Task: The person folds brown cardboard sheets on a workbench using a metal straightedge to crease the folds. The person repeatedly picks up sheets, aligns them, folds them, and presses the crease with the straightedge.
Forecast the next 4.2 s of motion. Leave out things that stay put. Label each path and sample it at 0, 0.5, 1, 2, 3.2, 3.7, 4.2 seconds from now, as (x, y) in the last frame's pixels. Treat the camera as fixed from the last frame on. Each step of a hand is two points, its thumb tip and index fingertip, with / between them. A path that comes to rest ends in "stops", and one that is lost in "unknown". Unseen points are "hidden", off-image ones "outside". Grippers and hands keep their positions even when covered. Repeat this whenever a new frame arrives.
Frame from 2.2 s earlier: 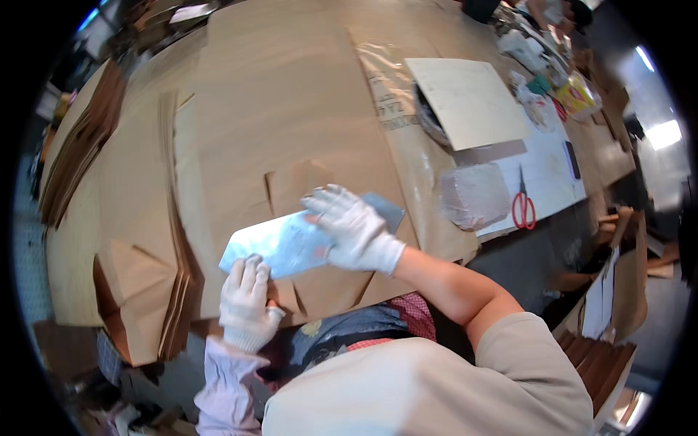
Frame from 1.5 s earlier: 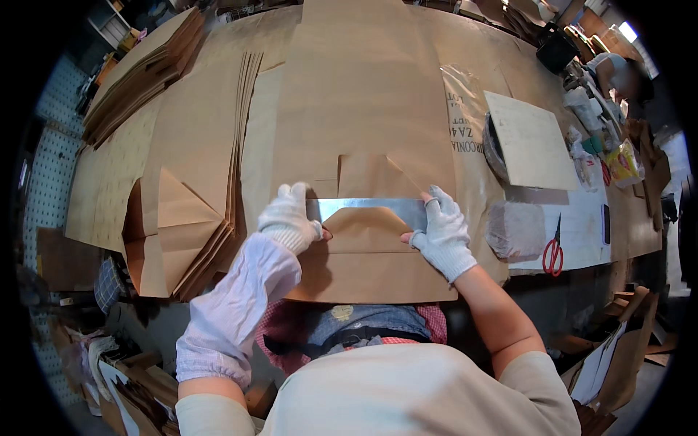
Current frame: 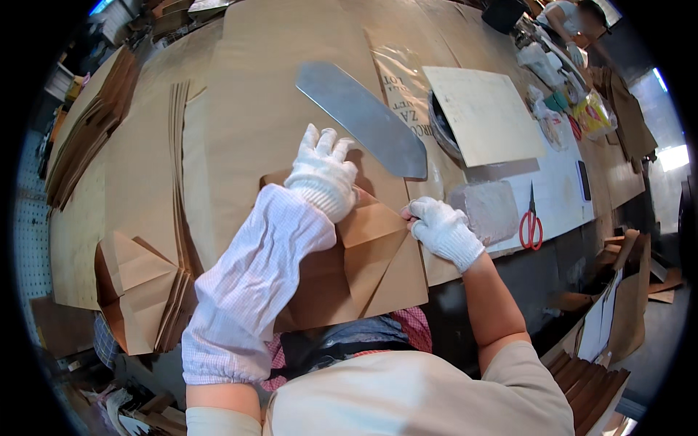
brown paper bag sheet: (311, 158) (311, 164) (272, 166) (145, 205) stops
left hand: (340, 194)/(343, 169) (345, 192)/(346, 186) (235, 273)/(231, 259) (124, 289)/(123, 289) (219, 275)/(234, 252) (239, 229)/(237, 242) (236, 229)/(224, 234)
right hand: (409, 224)/(409, 216) (429, 238)/(432, 229) (394, 223)/(402, 214) (250, 268)/(236, 242) (415, 238)/(412, 230) (420, 210)/(432, 215) (361, 226)/(358, 182)

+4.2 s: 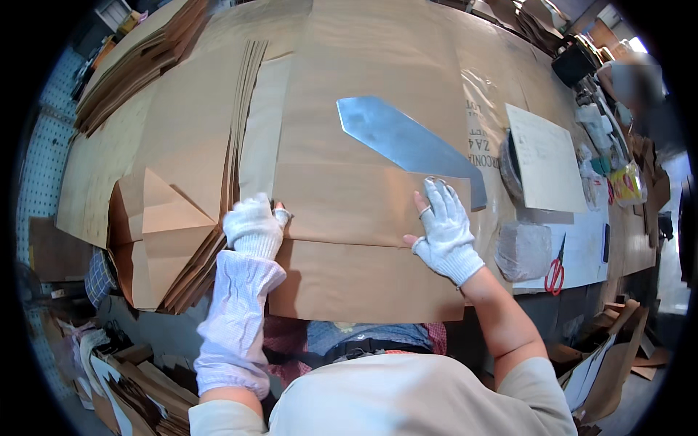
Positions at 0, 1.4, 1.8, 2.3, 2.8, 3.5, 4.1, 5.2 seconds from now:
metal straightedge plate with pointed ends: (414, 146) (414, 146) (414, 146) (414, 146) (414, 146) (414, 146) (414, 146) (355, 243)
brown paper bag sheet: (369, 158) (374, 160) (381, 171) (385, 168) (363, 172) (370, 159) (368, 164) (365, 154)
left hand: (280, 207)/(263, 209) (333, 233)/(331, 194) (328, 237)/(336, 222) (392, 263)/(392, 245) (379, 203)/(375, 165) (266, 224)/(292, 205) (327, 270)/(324, 219) (320, 288)/(315, 252)
right hand: (411, 237)/(421, 195) (382, 253)/(389, 214) (509, 294)/(496, 240) (483, 248)/(457, 220) (412, 254)/(425, 214) (386, 229)/(400, 186) (392, 222)/(402, 181) (406, 221)/(415, 219)

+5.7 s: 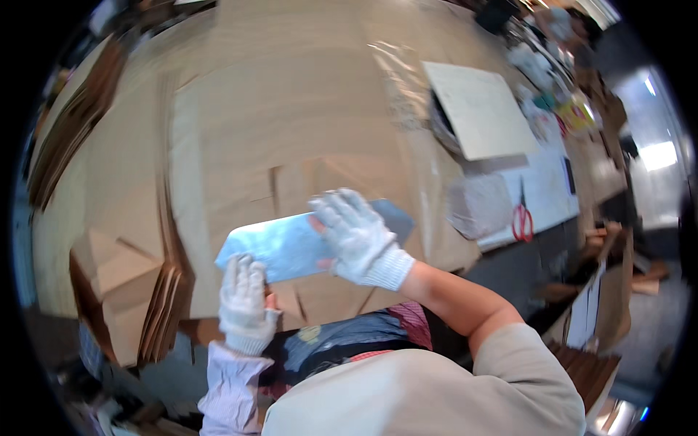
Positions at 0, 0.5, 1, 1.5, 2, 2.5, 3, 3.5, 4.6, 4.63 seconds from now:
metal straightedge plate with pointed ends: (309, 241) (306, 239) (317, 217) (357, 229) (371, 217) (348, 124) (364, 119) stops
brown paper bag sheet: (305, 158) (302, 157) (304, 153) (301, 159) (300, 148) (296, 144) (128, 179) (123, 195) stops
brown paper bag sheet: hidden hidden hidden hidden hidden hidden (199, 179) (199, 179) (287, 153) (285, 153)
left hand: (266, 298)/(258, 264) (268, 296)/(273, 268) (273, 258)/(253, 225) (279, 249)/(276, 216) (272, 252)/(263, 210) (224, 251)/(220, 245) (50, 251)/(50, 240) (88, 299)/(76, 293) (213, 267)/(222, 241) (212, 269)/(220, 244)
right hand: (324, 259)/(317, 219) (367, 245)/(355, 236) (368, 243)/(384, 209) (357, 233)/(356, 202) (359, 238)/(365, 192) (394, 146)/(402, 128) (214, 205)/(199, 176) (220, 266)/(211, 244) (401, 231)/(400, 221) (402, 230)/(402, 220)

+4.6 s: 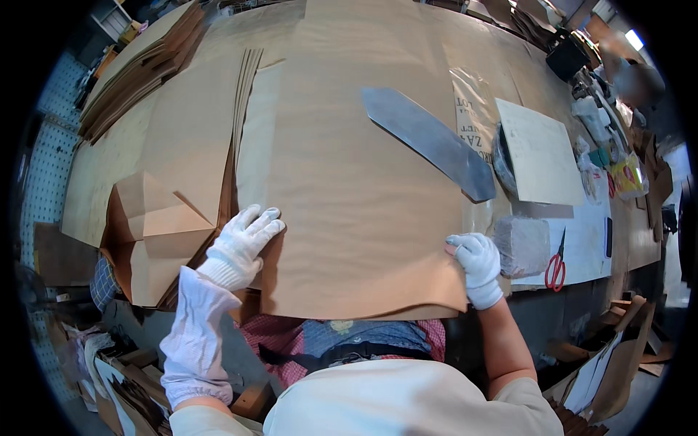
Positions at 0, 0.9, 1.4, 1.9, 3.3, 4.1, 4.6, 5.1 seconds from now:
brown paper bag sheet: (366, 161) (349, 152) (356, 152) (361, 145) (403, 176) (385, 168) (371, 161) (353, 168)
left hand: (262, 252)/(277, 231) (276, 212)/(266, 222) (320, 242)/(306, 190) (327, 201)/(317, 158) (359, 294)/(357, 276) (376, 211)/(374, 174) (254, 193)/(288, 177) (313, 264)/(302, 214)
right hand: (450, 253)/(451, 244) (409, 236)/(414, 191) (405, 237)/(414, 189) (433, 254)/(439, 218) (495, 258)/(453, 228) (413, 261)/(423, 217) (403, 257)/(414, 211) (384, 219)/(390, 180)

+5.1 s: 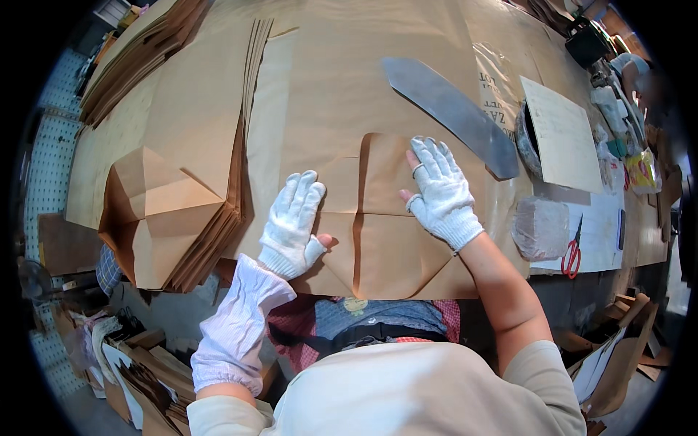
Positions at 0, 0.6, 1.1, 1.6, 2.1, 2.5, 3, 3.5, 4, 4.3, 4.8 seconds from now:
metal straightedge plate with pointed ends: (455, 114) (445, 107) (385, 218) (368, 217) (393, 219) (370, 212) (386, 194) (385, 214) (372, 214) (415, 120) (459, 117)
brown paper bag sheet: (382, 136) (380, 135) (378, 132) (386, 129) (410, 134) (379, 133) (383, 132) (384, 137) (379, 119) (365, 118) (140, 134)
left hand: (330, 239)/(320, 186) (348, 244)/(349, 180) (312, 253)/(281, 210) (332, 263)/(325, 224) (321, 265)/(329, 227) (322, 259)/(330, 237) (340, 223)/(322, 185) (347, 240)/(362, 195) (309, 228)/(284, 201) (285, 210)/(279, 208) (83, 193)/(84, 189)
right hand: (406, 193)/(413, 152) (476, 134)/(498, 121) (438, 202)/(445, 197) (423, 192)/(430, 186) (396, 243)/(405, 194) (433, 233)/(430, 222) (431, 229)/(455, 198) (419, 237)/(420, 197) (440, 209)/(452, 181) (463, 178)/(472, 155) (235, 165)/(227, 139)

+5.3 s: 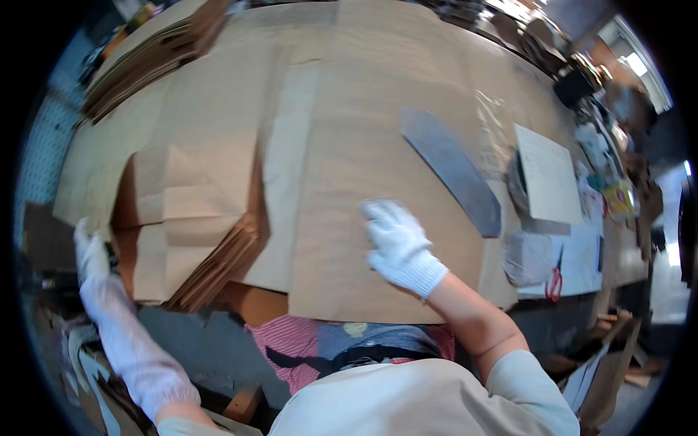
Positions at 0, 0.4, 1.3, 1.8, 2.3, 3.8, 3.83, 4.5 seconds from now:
brown paper bag sheet: (387, 169) (388, 172) (387, 168) (386, 166) (377, 158) (395, 158) (394, 159) (393, 174)
left hand: (83, 244)/(78, 231) (294, 242)/(302, 210) (295, 242)/(304, 213) (269, 252)/(294, 229) (287, 215)/(277, 228) (356, 230)/(353, 182) (357, 238)/(353, 188) (342, 255)/(346, 238)
right hand: (356, 252)/(356, 214) (463, 240)/(463, 242) (462, 247)/(469, 237) (459, 255)/(460, 249) (458, 239)/(464, 239) (427, 268)/(438, 223) (420, 272)/(431, 225) (499, 269)/(469, 242)

